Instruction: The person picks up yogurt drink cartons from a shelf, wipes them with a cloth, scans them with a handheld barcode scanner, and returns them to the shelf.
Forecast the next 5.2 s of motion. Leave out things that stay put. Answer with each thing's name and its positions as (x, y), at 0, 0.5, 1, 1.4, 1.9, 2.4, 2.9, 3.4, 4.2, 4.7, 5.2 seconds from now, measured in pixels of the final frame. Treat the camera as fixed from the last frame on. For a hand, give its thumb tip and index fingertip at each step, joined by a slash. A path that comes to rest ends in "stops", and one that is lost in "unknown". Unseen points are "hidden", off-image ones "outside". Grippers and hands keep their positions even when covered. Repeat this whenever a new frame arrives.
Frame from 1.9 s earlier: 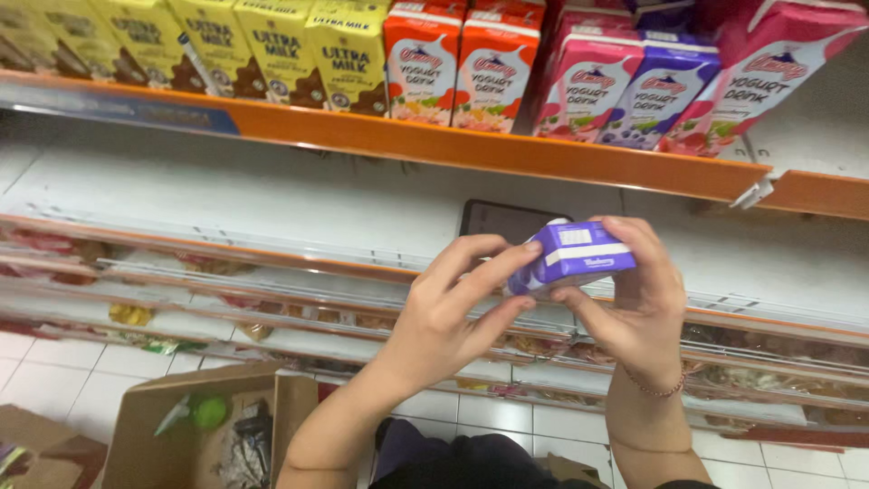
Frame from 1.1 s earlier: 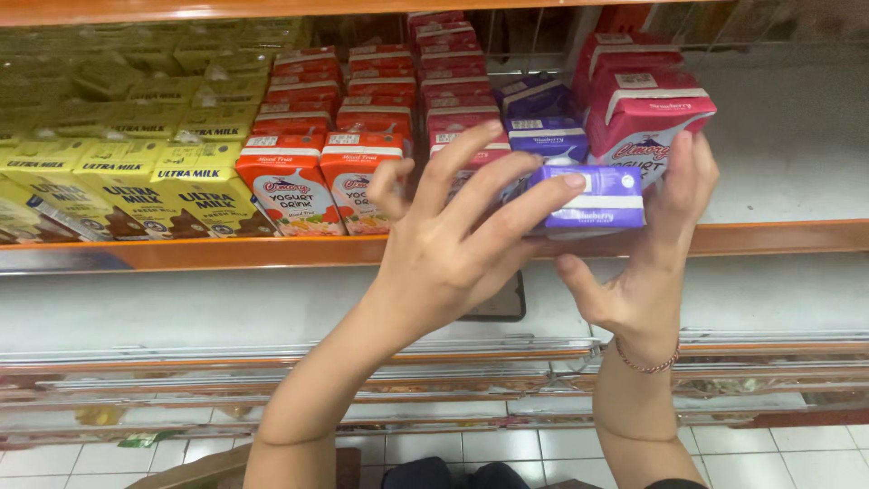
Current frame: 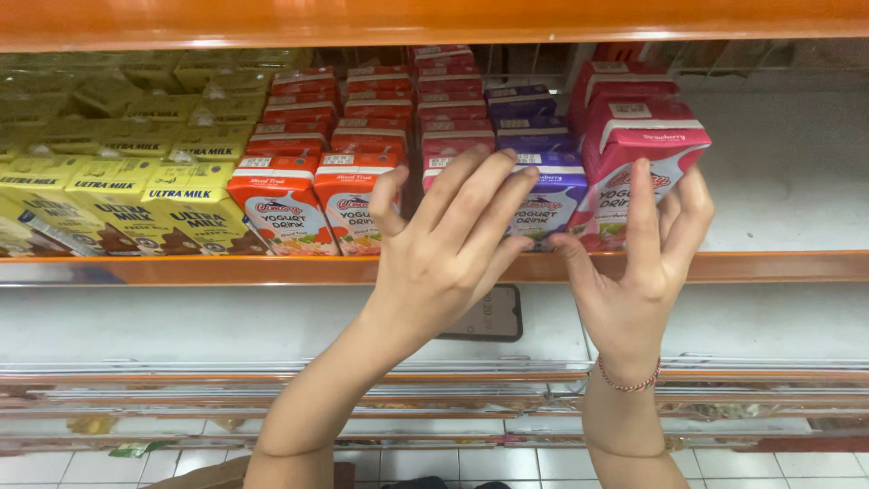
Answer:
orange mixed fruit yogurt drink carton: hidden hidden hidden hidden hidden hidden hidden (278, 447) (290, 403) (287, 400) (288, 410)
left hand: (519, 240)/(522, 172) (510, 225)/(517, 181) (357, 366)/(342, 357) (283, 474)/(257, 462) outside (331, 428)/(331, 422) (315, 421)/(314, 420) (275, 450)/(273, 451) (340, 411)/(337, 406) (289, 424)/(273, 431) (293, 415)/(289, 418)
right hand: (547, 230)/(635, 165) (546, 231)/(624, 169) (467, 349)/(486, 315) (313, 430)/(304, 414) (287, 437)/(273, 430) (286, 425)/(273, 422) (293, 419)/(283, 416) (299, 452)/(264, 438) (282, 386)/(275, 403) (279, 387)/(270, 401) (285, 397)/(276, 401)

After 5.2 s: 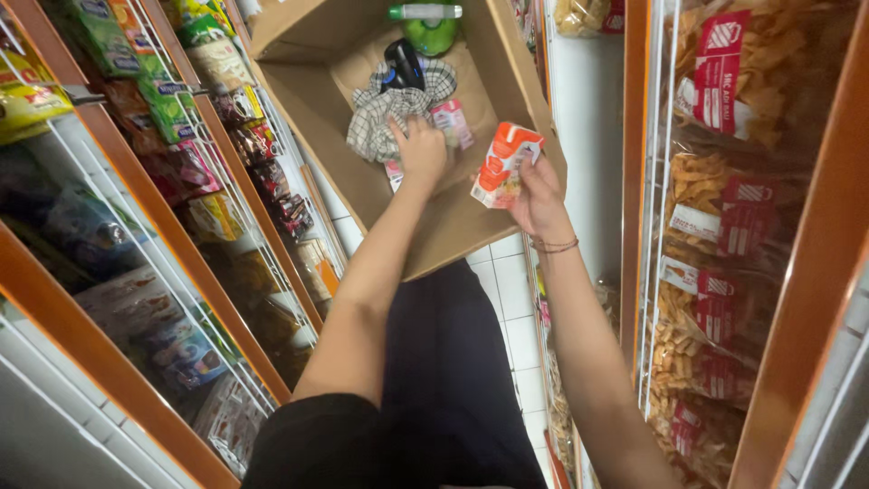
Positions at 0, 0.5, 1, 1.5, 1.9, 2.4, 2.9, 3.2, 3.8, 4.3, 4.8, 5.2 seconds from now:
orange mixed fruit yogurt drink carton: (505, 166) (541, 234) (641, 421) outside outside outside outside (743, 474) outside outside (657, 364) (636, 333)
olive green cloth: hidden (515, 286) outside outside outside outside outside outside (556, 487) outside (573, 426) (479, 214)
left hand: (441, 139)/(431, 134) (510, 341)/(494, 273) outside outside outside outside outside outside outside/(568, 424) outside outside/(597, 448) (502, 219)/(475, 207)
right hand: (527, 156)/(507, 139) (549, 278)/(517, 220) (679, 486)/(627, 343) outside/(813, 424) outside/(762, 482) outside outside/(668, 470) outside/(735, 396) outside (636, 468)/(707, 479) (607, 388)/(665, 339) (685, 332)/(634, 288)

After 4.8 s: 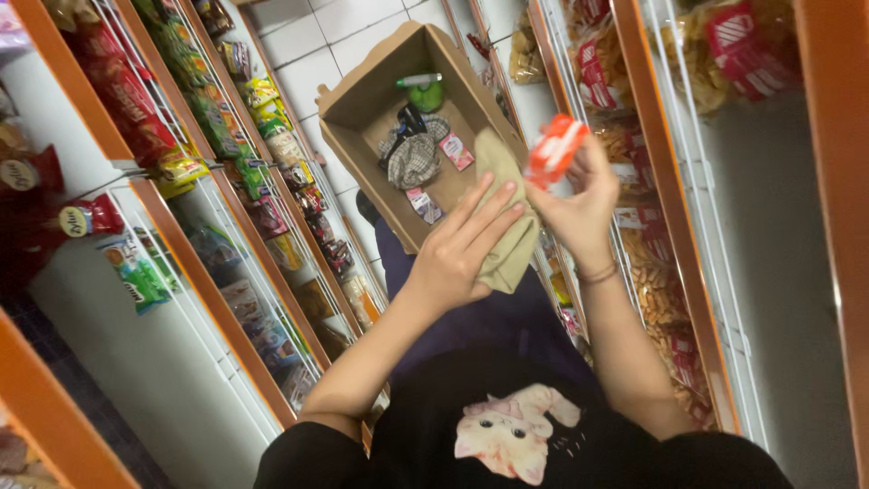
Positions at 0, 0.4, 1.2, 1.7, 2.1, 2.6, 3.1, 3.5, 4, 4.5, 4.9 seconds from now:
orange mixed fruit yogurt drink carton: (554, 152) (574, 174) (588, 162) hidden hidden hidden (551, 306) (579, 264) (611, 215) (640, 170) (597, 170)
olive green cloth: (506, 217) (482, 134) (536, 162) stops
black and white checkered cloth: (413, 156) (413, 156) (439, 81) (357, 96) (370, 295) hidden hidden hidden hidden (600, 240) (494, 145)
left hand: (485, 278)/(512, 214) (504, 148)/(485, 143) (463, 99)/(463, 90) (481, 234)/(480, 170) (503, 274)/(486, 216) (538, 337)/(541, 271) (482, 284)/(467, 222) (541, 294)/(550, 232) (544, 295)/(522, 258) (520, 213)/(509, 173) (501, 154)/(474, 142)
right hand: (523, 178)/(555, 129) (606, 161)/(573, 141) (591, 150)/(582, 130) (556, 150)/(522, 144) (539, 242)/(506, 230) (565, 284)/(524, 204) (601, 282)/(548, 224) (538, 265)/(523, 204) (591, 225)/(535, 180) (561, 190)/(646, 166) (575, 177)/(631, 145)

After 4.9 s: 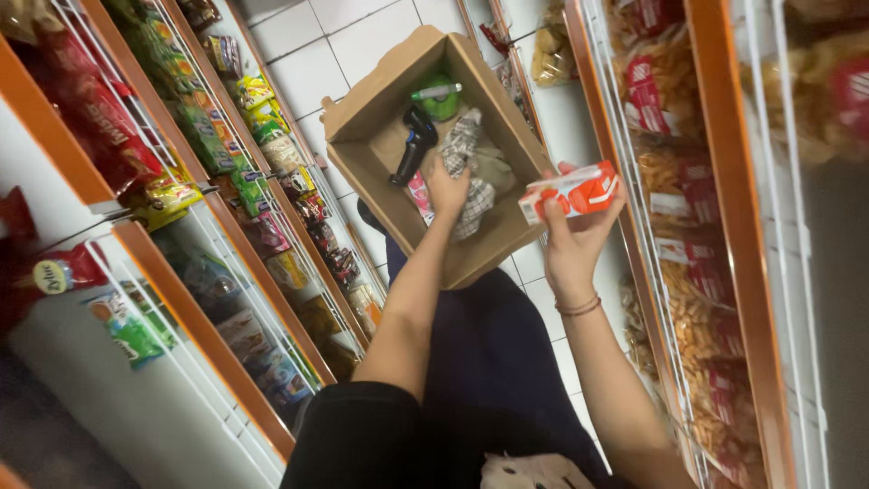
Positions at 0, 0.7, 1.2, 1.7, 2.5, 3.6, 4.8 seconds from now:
orange mixed fruit yogurt drink carton: (570, 193) (563, 202) (569, 184) (562, 180) (597, 222) (759, 466) outside
black and white checkered cloth: (464, 170) (444, 201) stops
black handheld barcode scanner: (414, 143) (449, 141) (466, 200) (510, 301) (441, 176) (467, 278) (467, 278)
left hand: (471, 163)/(443, 150) (463, 156)/(438, 141) (480, 241)/(469, 212) (519, 355)/(513, 300) (449, 216)/(446, 166) (683, 466)/(729, 418) outside
right hand: (548, 201)/(604, 168) (546, 210)/(588, 178) (570, 184)/(589, 150) (572, 177)/(566, 142) (598, 223)/(614, 187) (673, 443)/(795, 458) outside

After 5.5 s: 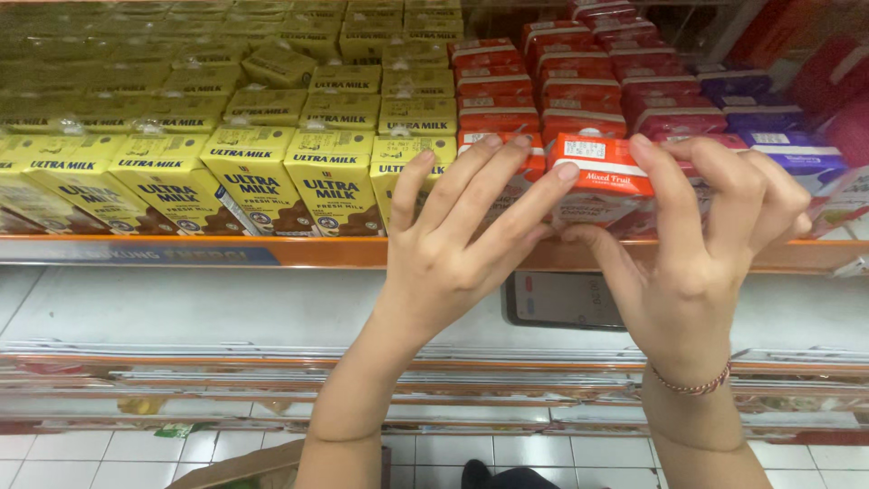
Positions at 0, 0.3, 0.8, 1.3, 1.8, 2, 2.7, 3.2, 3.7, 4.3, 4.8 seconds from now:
orange mixed fruit yogurt drink carton: (599, 183) (588, 184) (575, 186) (579, 223) stops
purple blueberry yogurt drink carton: hidden hidden hidden hidden hidden hidden hidden (416, 484) (345, 466) (358, 488) (434, 459)
left hand: (531, 219)/(559, 174) (532, 219)/(557, 166) (525, 225)/(540, 170) (432, 343)/(429, 328) outside outside (419, 484)/(418, 468) (410, 484)/(407, 479) (360, 487)/(338, 477) outside/(323, 488) outside/(385, 459)
right hand: (573, 233)/(638, 161) (568, 233)/(627, 154) (553, 241)/(609, 171) (488, 322)/(530, 303) (351, 446)/(338, 432) (346, 429)/(331, 418) (374, 459)/(366, 451) (374, 463)/(367, 453) (368, 459)/(361, 458) outside/(371, 450) (454, 481)/(458, 419)

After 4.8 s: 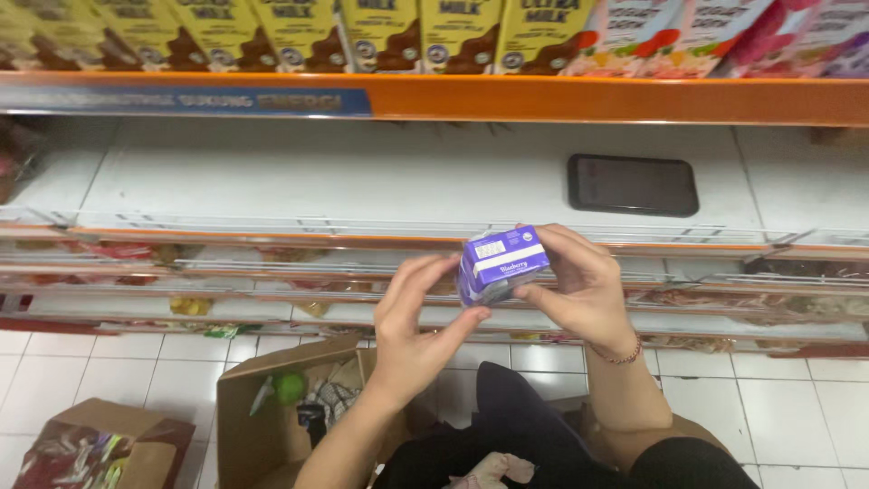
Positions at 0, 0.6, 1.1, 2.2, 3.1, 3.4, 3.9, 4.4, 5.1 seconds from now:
purple blueberry yogurt drink carton: (500, 265) (777, 154) outside outside outside outside hidden hidden hidden
left hand: (484, 309)/(454, 257) (736, 192)/(795, 89) (842, 83)/outside (864, 49)/outside outside (826, 48)/outside (501, 266)/(495, 236) (383, 397)/(361, 384) (433, 362)/(431, 351)
right hand: (513, 294)/(523, 232) (727, 186)/(827, 129) outside outside outside outside (573, 245)/(582, 217) (405, 305)/(393, 296) (404, 337)/(395, 330)

